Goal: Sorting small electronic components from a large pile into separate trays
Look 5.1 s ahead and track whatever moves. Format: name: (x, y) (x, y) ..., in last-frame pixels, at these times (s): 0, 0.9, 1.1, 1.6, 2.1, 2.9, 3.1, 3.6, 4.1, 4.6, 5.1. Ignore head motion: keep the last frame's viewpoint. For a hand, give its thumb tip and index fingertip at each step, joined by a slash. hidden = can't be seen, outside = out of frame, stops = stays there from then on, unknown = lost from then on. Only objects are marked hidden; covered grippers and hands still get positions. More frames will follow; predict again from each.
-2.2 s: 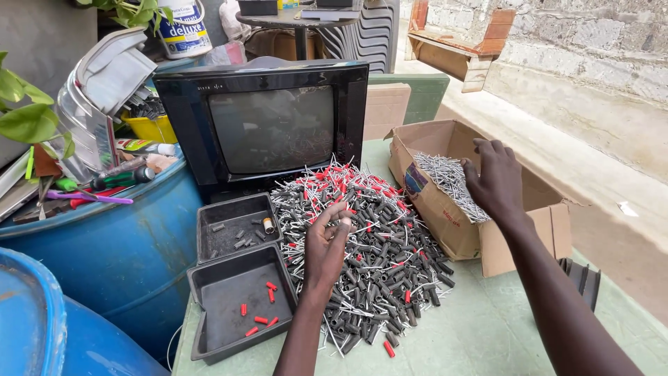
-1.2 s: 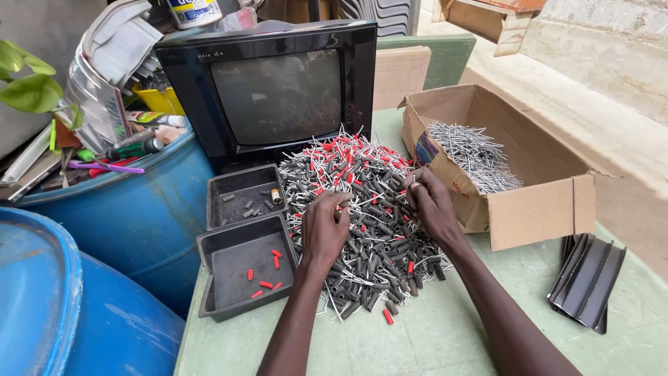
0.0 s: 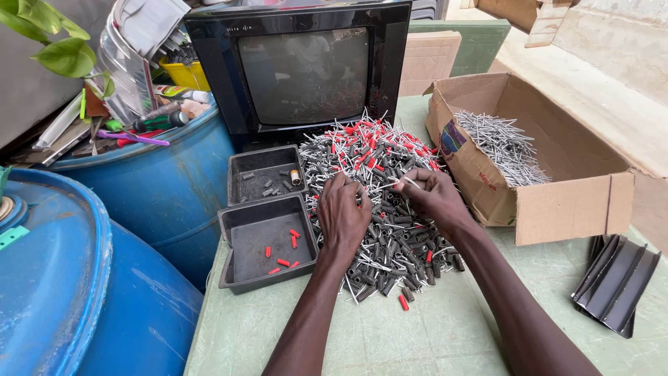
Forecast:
black ribbed plastic panel: hidden hidden hidden hidden hidden hidden hidden hidden hidden (398, 139) (377, 176)
bunch of silver-white pins: (405, 183) (423, 189) (408, 189) (424, 177) (440, 189) (395, 179) (374, 185) (377, 185) (381, 185) (480, 150) (457, 187)
left hand: (360, 197)/(360, 199) (363, 184)/(363, 190) (382, 190)/(385, 192) (378, 202)/(376, 197) (369, 187)/(372, 166) (345, 200)/(353, 204) (342, 199)/(347, 200) (358, 192)/(362, 181) (362, 177)/(369, 161) (354, 180)/(354, 175) (344, 165)/(346, 167)
right hand: (396, 188)/(396, 186) (409, 174)/(404, 172) (388, 190)/(390, 196) (405, 177)/(410, 184) (436, 164)/(432, 178) (378, 183)/(375, 185) (362, 196)/(364, 188) (377, 196)/(381, 188) (380, 184)/(390, 181) (447, 138)/(444, 150) (423, 187)/(427, 194)

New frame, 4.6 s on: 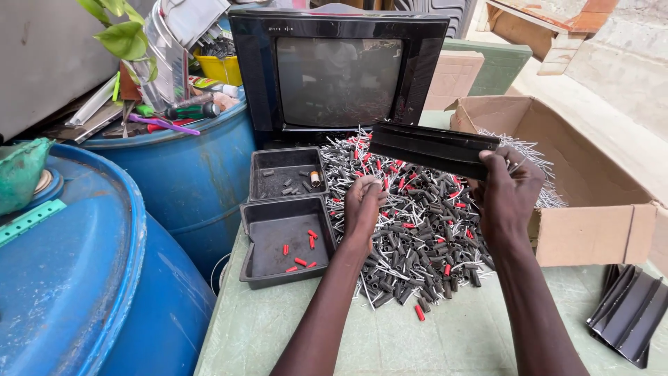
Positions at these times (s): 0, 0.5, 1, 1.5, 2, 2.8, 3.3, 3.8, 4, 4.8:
black ribbed plastic panel: (430, 148) (402, 183) (455, 224) outside (666, 353) outside stops
bunch of silver-white pins: (514, 166) (484, 201) (510, 255) outside outside (399, 194) (411, 190) (414, 203) (443, 180) hidden
left hand: (378, 185)/(377, 180) (370, 169)/(372, 171) (428, 201)/(441, 192) (431, 208)/(445, 206) (414, 197)/(423, 196) (354, 175)/(356, 163) (369, 182)/(377, 173) (398, 191)/(402, 184) (388, 183)/(392, 177) (363, 216)/(369, 216)
right hand: (481, 152)/(477, 163) (450, 198)/(453, 205) (478, 254)/(486, 263) outside outside (395, 202)/(395, 195) (410, 200)/(400, 194) (404, 210)/(403, 215) (436, 180)/(433, 192) (402, 205)/(400, 194)

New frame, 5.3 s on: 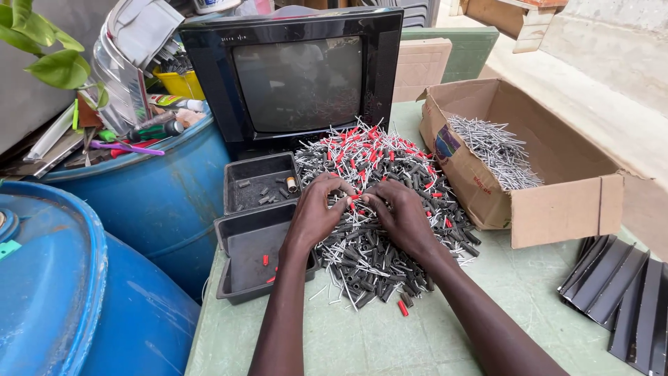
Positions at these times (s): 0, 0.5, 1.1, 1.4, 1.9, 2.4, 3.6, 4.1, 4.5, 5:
bunch of silver-white pins: hidden hidden (372, 197) (353, 200) (365, 189) (369, 192) (384, 195) (368, 201) (376, 204) (375, 203)
few small red caps: (356, 196) (365, 197) (361, 179) hidden hidden hidden hidden hidden hidden hidden
left hand: (349, 201)/(355, 195) (362, 203)/(368, 198) (361, 186)/(362, 178) (343, 178)/(343, 177) (360, 183)/(358, 179) (325, 172)/(325, 169) (363, 181)/(363, 180) (361, 178)/(366, 182) (350, 174)/(358, 177) (366, 179)/(369, 180)
right hand: (365, 198)/(361, 201) (371, 190)/(365, 192) (362, 195)/(360, 199) (355, 211)/(358, 217) (358, 194)/(361, 197) (367, 192)/(360, 202) (351, 196)/(350, 198) (363, 209)/(368, 216) (367, 193)/(362, 197) (364, 184)/(364, 193)

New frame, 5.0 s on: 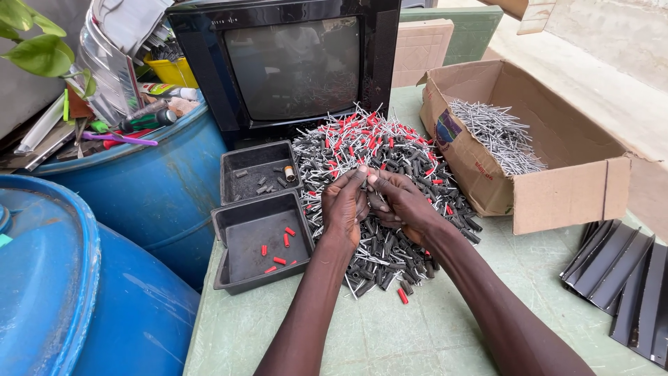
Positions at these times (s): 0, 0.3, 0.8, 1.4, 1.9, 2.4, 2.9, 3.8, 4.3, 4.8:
bunch of silver-white pins: (376, 194) (374, 191) (379, 194) (398, 187) (399, 169) (399, 170) (391, 176) (526, 111) hidden hidden
few small red caps: hidden hidden hidden (356, 176) (367, 182) (379, 189) (366, 187) (344, 185) (353, 189) (334, 181)
left hand: (366, 170)/(370, 170) (362, 168)/(361, 169) (359, 170)/(365, 173) (358, 165)/(366, 175) (386, 180)/(391, 192) (383, 177)/(386, 191) (376, 175)/(380, 187) (339, 174)/(348, 176) (348, 167)/(367, 163) (343, 172)/(359, 170)
right hand: (363, 175)/(364, 184) (367, 182)/(369, 189) (368, 186)/(372, 197) (391, 160)/(386, 173) (396, 157)/(390, 166) (384, 165)/(384, 172) (376, 173)/(374, 177) (532, 98)/(521, 109) (350, 201)/(350, 191) (340, 206)/(337, 201)

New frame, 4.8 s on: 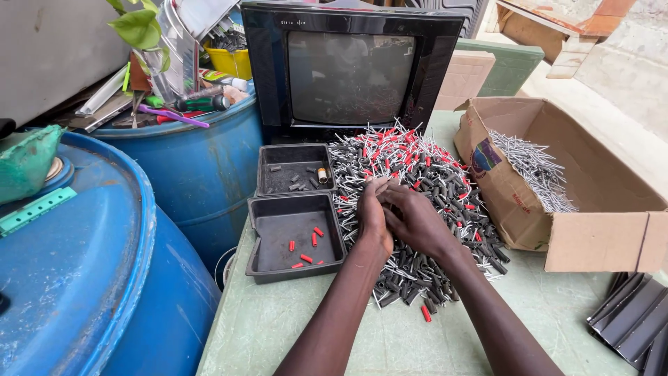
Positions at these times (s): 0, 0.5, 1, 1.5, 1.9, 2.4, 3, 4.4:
few small red caps: (370, 187) (351, 176) (293, 239) (304, 259) stops
bunch of silver-white pins: hidden hidden hidden hidden hidden (438, 199) (454, 181) (453, 176)
left hand: (381, 179)/(395, 180) (335, 167)/(365, 162) (350, 179)/(379, 174) (381, 184)/(387, 177) (399, 206)/(400, 184) (419, 210)/(421, 197) (409, 213)/(411, 203) (370, 175)/(374, 172)
right hand: (379, 211)/(376, 206) (355, 180)/(352, 174) (310, 217)/(304, 193) (437, 210)/(447, 188) (408, 206)/(407, 170) (439, 188)/(446, 161) (459, 182)/(458, 163) (450, 179)/(440, 182)

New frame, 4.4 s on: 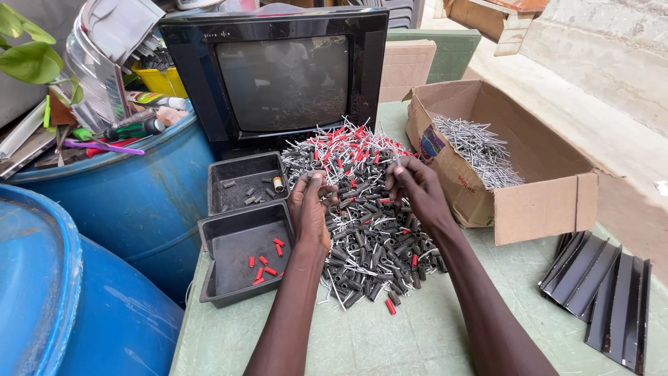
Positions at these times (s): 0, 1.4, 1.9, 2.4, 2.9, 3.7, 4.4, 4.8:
bunch of silver-white pins: (398, 165) (396, 179) (394, 183) (444, 150) hidden hidden hidden hidden
few small black caps: (328, 195) (359, 201) (367, 207) (355, 205) (326, 190) hidden hidden hidden
silver-white pins with black caps: hidden hidden hidden hidden hidden hidden (320, 190) (340, 180)
left hand: (320, 176)/(324, 172) (380, 197)/(386, 195) (386, 203)/(391, 212) (356, 188)/(366, 197) (321, 182)/(326, 180) (309, 179)/(320, 170) (314, 193)/(326, 186) (331, 187)/(322, 169)
right hand: (396, 168)/(387, 173) (376, 180)/(374, 181) (395, 167)/(389, 176) (469, 134)/(458, 144) (480, 133)/(493, 116) (347, 224)/(345, 209) (343, 223)/(344, 218) (356, 196)/(356, 192)

